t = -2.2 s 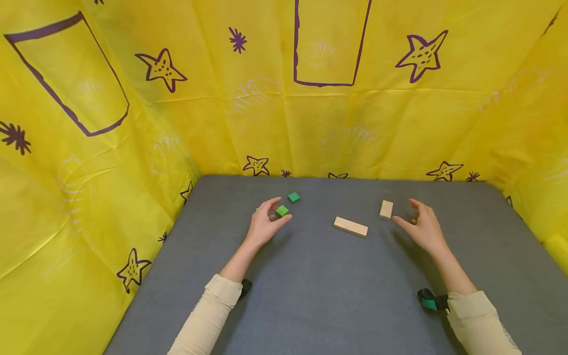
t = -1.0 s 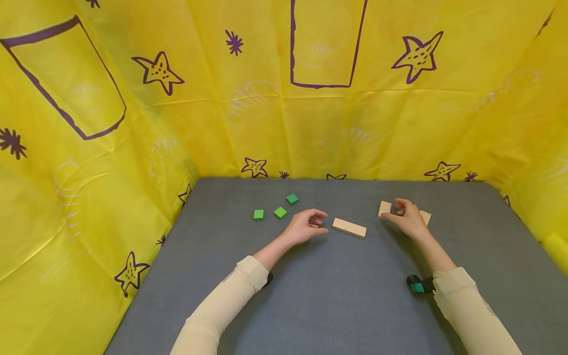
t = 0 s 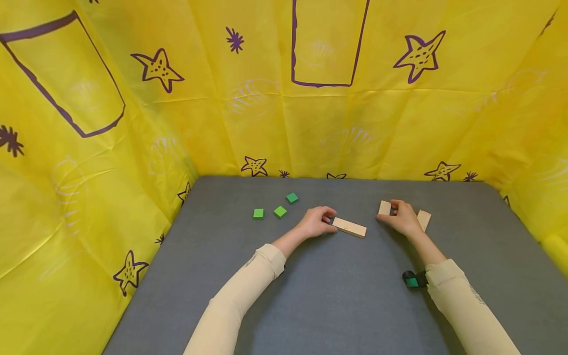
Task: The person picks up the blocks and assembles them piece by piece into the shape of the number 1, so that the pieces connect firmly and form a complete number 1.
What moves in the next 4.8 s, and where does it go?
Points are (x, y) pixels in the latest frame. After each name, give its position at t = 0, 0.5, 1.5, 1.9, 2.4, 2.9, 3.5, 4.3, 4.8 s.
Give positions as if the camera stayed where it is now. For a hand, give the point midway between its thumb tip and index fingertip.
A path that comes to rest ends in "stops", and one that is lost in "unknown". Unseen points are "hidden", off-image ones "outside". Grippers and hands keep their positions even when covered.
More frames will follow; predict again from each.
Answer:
long wooden block: (350, 227) (350, 227) (348, 231) (345, 232) (344, 239) (343, 253) (343, 270) (341, 287) (340, 289)
left hand: (335, 223) (336, 224) (334, 230) (330, 233) (329, 241) (327, 256) (326, 272) (323, 289) (322, 292)

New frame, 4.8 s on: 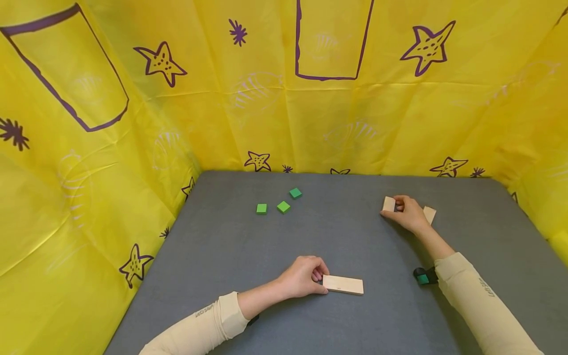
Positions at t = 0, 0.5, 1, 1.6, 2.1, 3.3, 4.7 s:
short wooden block: (389, 205) (389, 205) (389, 206) (388, 205) (386, 208) (374, 224) (351, 249)
right hand: (388, 206) (389, 207) (389, 207) (389, 207) (386, 210) (375, 227) (351, 252)

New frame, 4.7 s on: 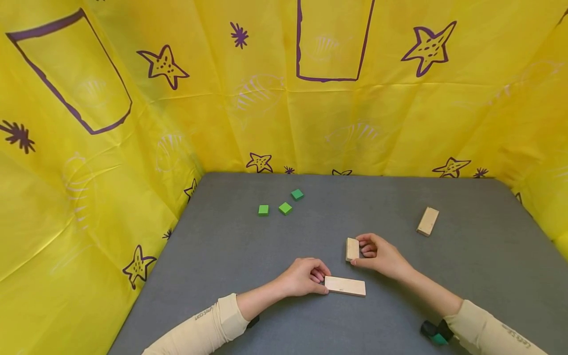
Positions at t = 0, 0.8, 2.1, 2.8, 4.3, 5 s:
short wooden block: (352, 249) (347, 261) (343, 264) stops
right hand: (353, 253) (347, 265) (344, 268) (344, 266) (365, 252) (380, 239)

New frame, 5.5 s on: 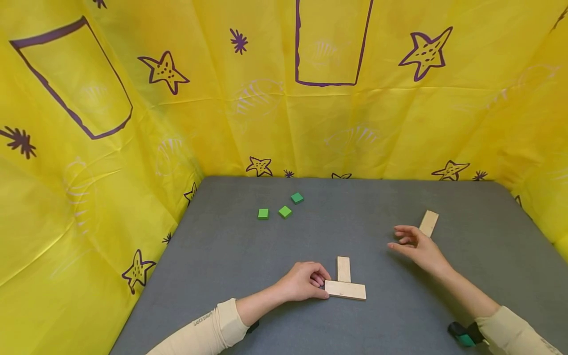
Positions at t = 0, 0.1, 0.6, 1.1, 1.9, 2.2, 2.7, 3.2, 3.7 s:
right hand: (392, 237) (393, 236) (401, 232) (412, 227) (430, 220) (433, 219) (436, 221) (433, 224) (432, 228)

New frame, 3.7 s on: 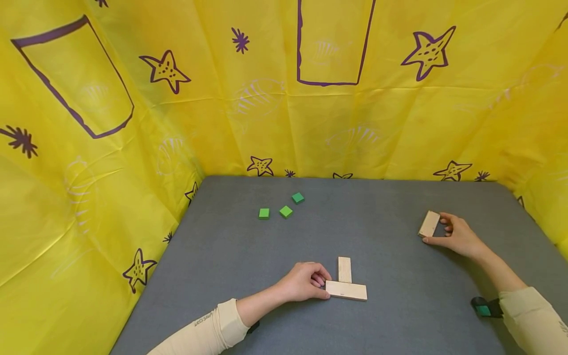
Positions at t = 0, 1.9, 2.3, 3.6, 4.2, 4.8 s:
medium wooden block: (430, 224) (423, 222) (420, 220) (389, 222) (372, 226) (356, 231)
right hand: (433, 228) (429, 225) (425, 222) (393, 224) (375, 228) (359, 233)

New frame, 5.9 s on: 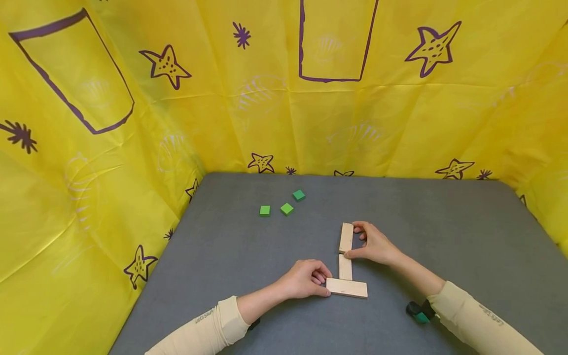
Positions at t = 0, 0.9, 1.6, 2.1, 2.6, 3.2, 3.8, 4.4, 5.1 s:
right hand: (347, 241) (346, 240) (347, 240) (346, 236) (340, 225) (331, 218) (322, 212) (315, 207) (307, 201)

